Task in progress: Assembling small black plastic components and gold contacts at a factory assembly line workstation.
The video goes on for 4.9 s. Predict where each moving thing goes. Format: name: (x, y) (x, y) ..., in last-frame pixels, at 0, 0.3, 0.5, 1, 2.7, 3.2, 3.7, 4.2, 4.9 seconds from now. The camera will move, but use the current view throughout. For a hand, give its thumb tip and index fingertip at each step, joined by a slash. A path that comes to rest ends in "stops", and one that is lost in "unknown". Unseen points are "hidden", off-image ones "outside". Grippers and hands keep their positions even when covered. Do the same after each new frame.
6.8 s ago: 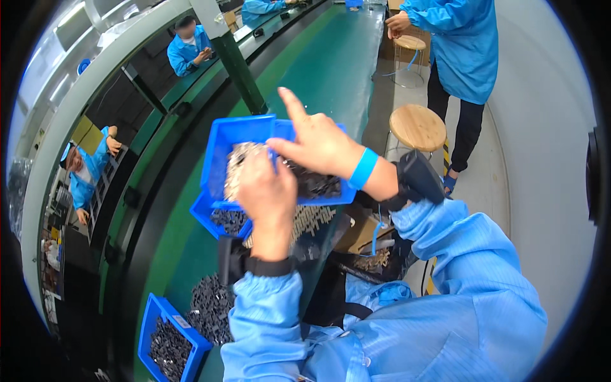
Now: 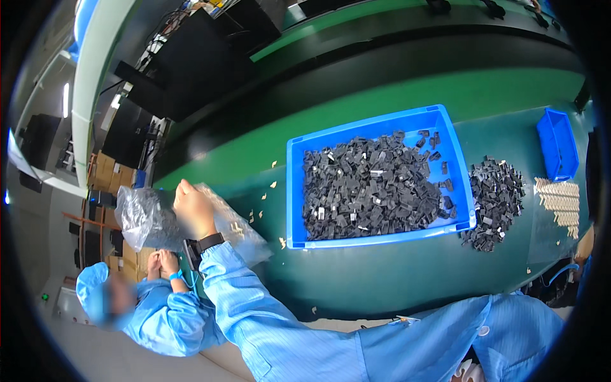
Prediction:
clear plastic bag of gold contact strips: (232, 225) (207, 219) (215, 166) outside hidden hidden hidden hidden hidden
small black plastic component: hidden hidden hidden hidden hidden hidden (578, 241) (544, 259) (551, 250)
left hand: (183, 183)/(192, 192) (130, 174)/(148, 185) (76, 84)/(111, 104) unknown

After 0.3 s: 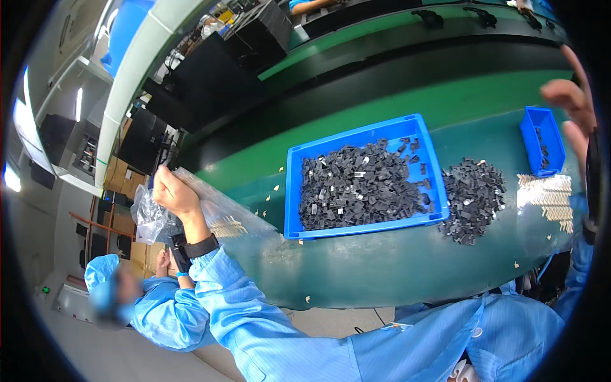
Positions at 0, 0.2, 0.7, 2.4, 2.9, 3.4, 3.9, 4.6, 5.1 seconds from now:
clear plastic bag of gold contact strips: (224, 212) (234, 165) (484, 4) hidden hidden hidden hidden hidden hidden
small black plastic component: hidden hidden hidden hidden hidden (571, 242) (533, 259) (542, 251) (542, 226)
left hand: (163, 166)/(177, 176) (133, 96)/(158, 112) unknown
right hand: (563, 139)/(559, 52) (499, 220)/(529, 67) unknown

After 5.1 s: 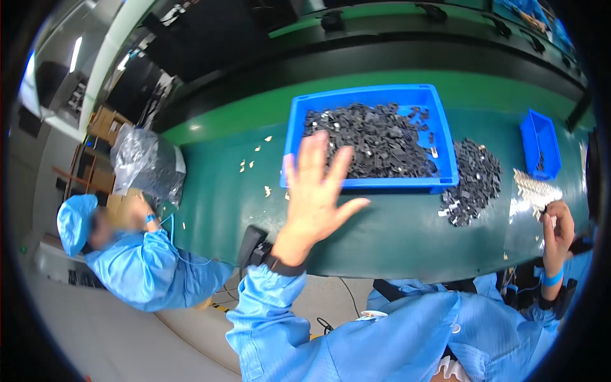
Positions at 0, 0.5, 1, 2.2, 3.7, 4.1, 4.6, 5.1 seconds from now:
small black plastic component: (542, 214) (538, 207) (541, 218) (503, 246) hidden hidden hidden hidden
bunch of gold contact scraps: (252, 162) (252, 162) (254, 166) (259, 228) hidden (324, 309) (501, 284) hidden
left hand: (359, 203)/(346, 151) (306, 209)/(292, 187) (278, 155)/(278, 136) (301, 269)/(286, 229) (292, 272)/(308, 266) (316, 292)/(325, 287) (490, 250)/(482, 276) (549, 255)/(535, 263)
right hand: (547, 221)/(549, 220) (543, 215)/(546, 217) (546, 225)/(548, 230) (507, 254)/(513, 249) (285, 292)/(286, 289) (308, 298)/(309, 299) unknown

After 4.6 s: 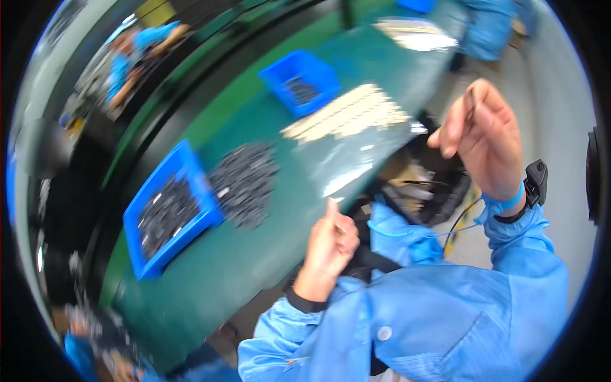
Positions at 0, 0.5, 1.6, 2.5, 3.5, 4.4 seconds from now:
large blue tray of black plastic parts: (170, 212) (170, 212) (170, 212) (166, 218) (160, 213) (171, 268)
small black plastic component: (470, 103) (546, 119) (440, 90) (330, 158) (312, 171) (322, 184)
left hand: (326, 202)/(338, 229) (431, 132)/(435, 149) (212, 223)/(179, 191) (193, 258)/(180, 258) (169, 274)/(161, 268) (194, 327)/(185, 317)
right hand: (487, 110)/(472, 113) (553, 127)/(545, 124) (447, 100)/(440, 96) (338, 159)/(339, 159) (318, 171)/(321, 171) (328, 187)/(332, 186)

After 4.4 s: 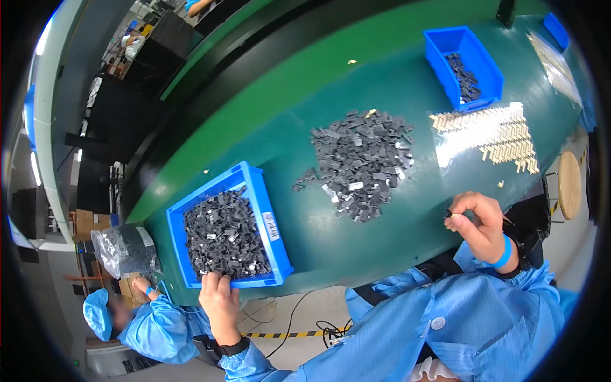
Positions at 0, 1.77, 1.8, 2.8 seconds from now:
small black plastic component: (448, 214) (449, 196) (446, 194) (433, 178)
left hand: (236, 294)/(230, 283) (368, 186)/(367, 172) (367, 188)/(365, 173) (353, 180)/(350, 175)
right hand: (453, 222)/(455, 221) (450, 206)/(454, 202) (450, 206)/(454, 202) (436, 191)/(437, 188)

